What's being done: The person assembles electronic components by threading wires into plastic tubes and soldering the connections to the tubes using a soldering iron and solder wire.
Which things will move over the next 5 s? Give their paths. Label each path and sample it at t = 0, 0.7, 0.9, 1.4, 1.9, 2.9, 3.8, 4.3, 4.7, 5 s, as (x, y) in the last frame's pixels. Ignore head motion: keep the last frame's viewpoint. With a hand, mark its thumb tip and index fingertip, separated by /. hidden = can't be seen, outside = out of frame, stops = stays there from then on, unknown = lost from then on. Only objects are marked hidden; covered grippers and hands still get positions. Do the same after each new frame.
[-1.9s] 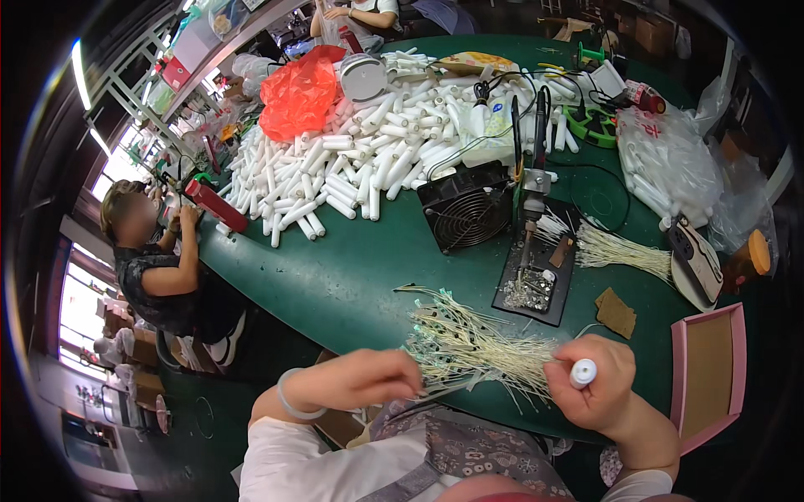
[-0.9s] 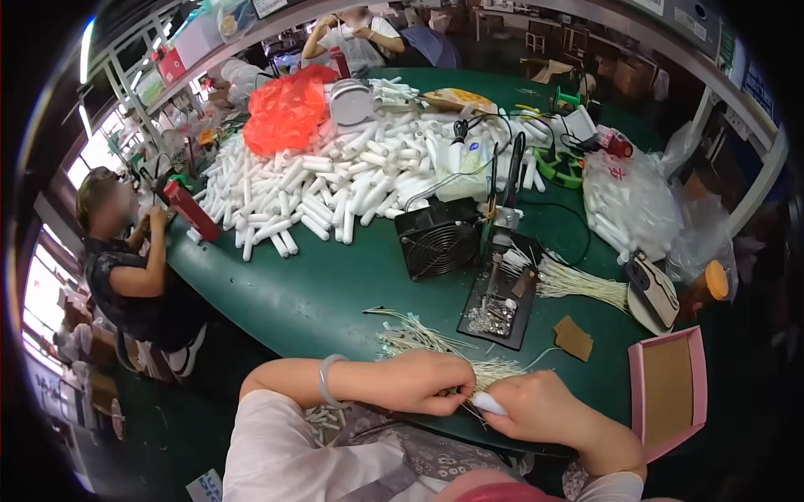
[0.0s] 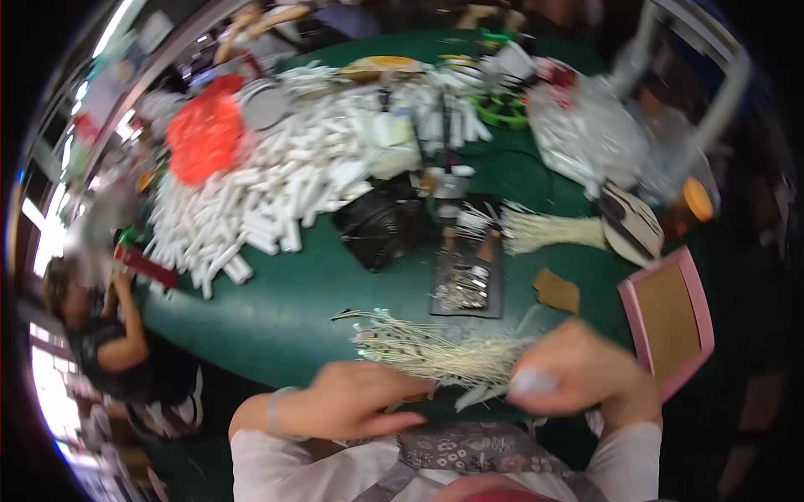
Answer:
white plastic tube: (533, 382) (570, 321) (582, 327) (642, 125) (612, 204) (581, 325) (575, 276) (583, 277) (573, 299) (565, 316)
single cream lead wire: (496, 386) (559, 347) (570, 352) (657, 254) (605, 268) (577, 350) hidden hidden hidden (571, 346)
left hand: (407, 413)/(418, 371) (404, 400)/(402, 356) (399, 380)/(397, 344) (181, 230)/(179, 230) (270, 234)/(266, 220) (349, 421)/(362, 402) outside outside outside/(485, 500) outside
right hand: (526, 393)/(524, 379) (551, 324)/(568, 329) (562, 325)/(576, 330) (620, 125)/(628, 140) (593, 206)/(605, 215) (567, 319)/(579, 320) (556, 290)/(561, 271) (563, 283)/(577, 281) (564, 300)/(577, 298) (555, 318)/(566, 317)

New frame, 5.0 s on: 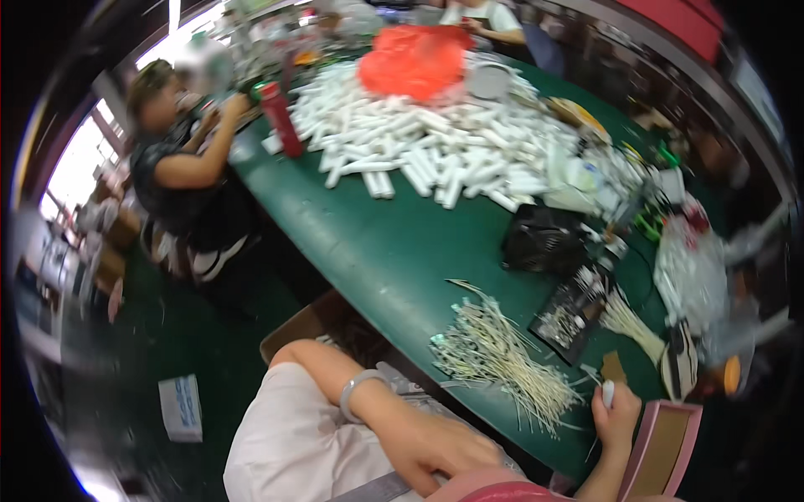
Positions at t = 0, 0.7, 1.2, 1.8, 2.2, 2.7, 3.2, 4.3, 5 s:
white plastic tube: (608, 394) (598, 408) (597, 410) (605, 405) (602, 380) (602, 403) stops
single cream lead wire: (597, 420) (589, 434) (591, 434) (588, 435) (590, 420) stops
left hand: outside (437, 484)/(448, 479) (467, 461)/(467, 444) (479, 475)/(476, 470) (513, 455)/(534, 443) (543, 477)/(556, 469) (576, 483)/(587, 485) (546, 475)/(555, 471) (561, 499)/(575, 496)
right hand: (598, 392)/(606, 396) (589, 402)/(596, 404) (588, 405)/(596, 406) (590, 402)/(604, 393) (603, 385)/(615, 373) (529, 501)/(548, 485) (575, 484)/(584, 482) (592, 430)/(604, 428) (635, 266)/(652, 254)

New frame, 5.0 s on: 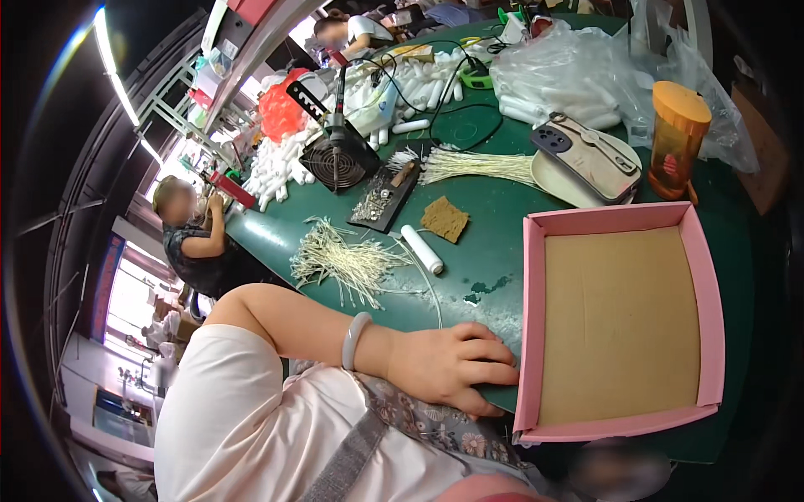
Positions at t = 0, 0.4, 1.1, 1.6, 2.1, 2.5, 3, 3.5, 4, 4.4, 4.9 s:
pale green bottle: hidden hidden hidden hidden hidden hidden hidden (639, 485) outside (285, 396) (267, 343)
thin solder wire: hidden hidden hidden hidden hidden hidden hidden (511, 430) (442, 402) (383, 372) (318, 333)
left hand: (466, 413)/(494, 410) (468, 414)/(494, 411) (470, 414)/(494, 411) (472, 415)/(493, 413) (474, 414)/(485, 407) (485, 413)/(497, 413) (497, 423)/(510, 412) (516, 430)/(530, 420) (348, 458)/(372, 463) (293, 412)/(295, 368) (304, 368)/(306, 326)
right hand: (530, 124)/(541, 101) (547, 138)/(560, 119) (593, 228)/(610, 222) (615, 295)/(629, 296) (632, 366)/(642, 370) (655, 383)/(662, 388) (676, 432)/(676, 439) (675, 495)/outside outside (267, 425)/(261, 396) (229, 337)/(223, 315)

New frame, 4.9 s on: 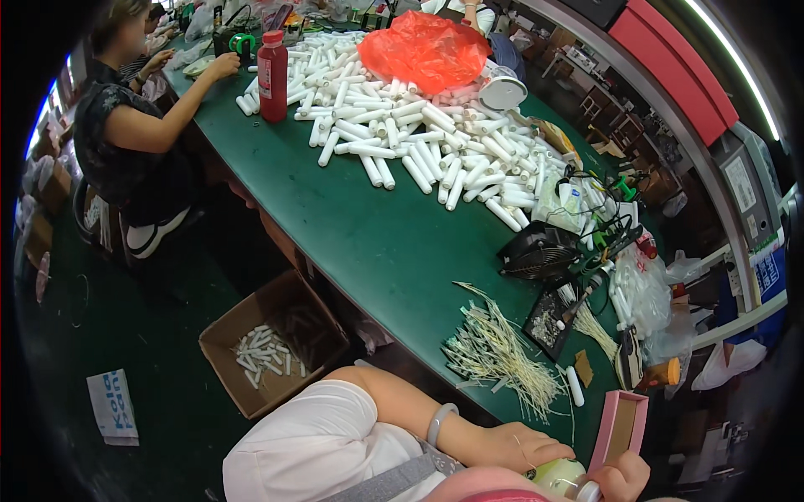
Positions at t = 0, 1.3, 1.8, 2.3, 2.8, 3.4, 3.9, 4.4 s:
pale green bottle: (563, 478) (557, 477) (557, 481) (564, 467) (570, 455) (574, 454) (573, 451) (572, 458)
thin solder wire: (521, 448) hidden (487, 457) hidden hidden hidden hidden (496, 220)
left hand: (534, 480)/(568, 455) (536, 491)/(572, 460) (521, 494)/(573, 454) (520, 94)/(526, 101) (547, 100)/(544, 104) (526, 113)/(528, 113) (533, 128)/(536, 132) (541, 245)/(555, 244)
right hand: (579, 489)/(593, 477) (578, 496)/(602, 495) (569, 501)/(587, 493) (602, 499)/(610, 493) (614, 483)/(621, 468) (609, 476)/(622, 463) (607, 475)/(619, 464) (592, 477)/(600, 465)

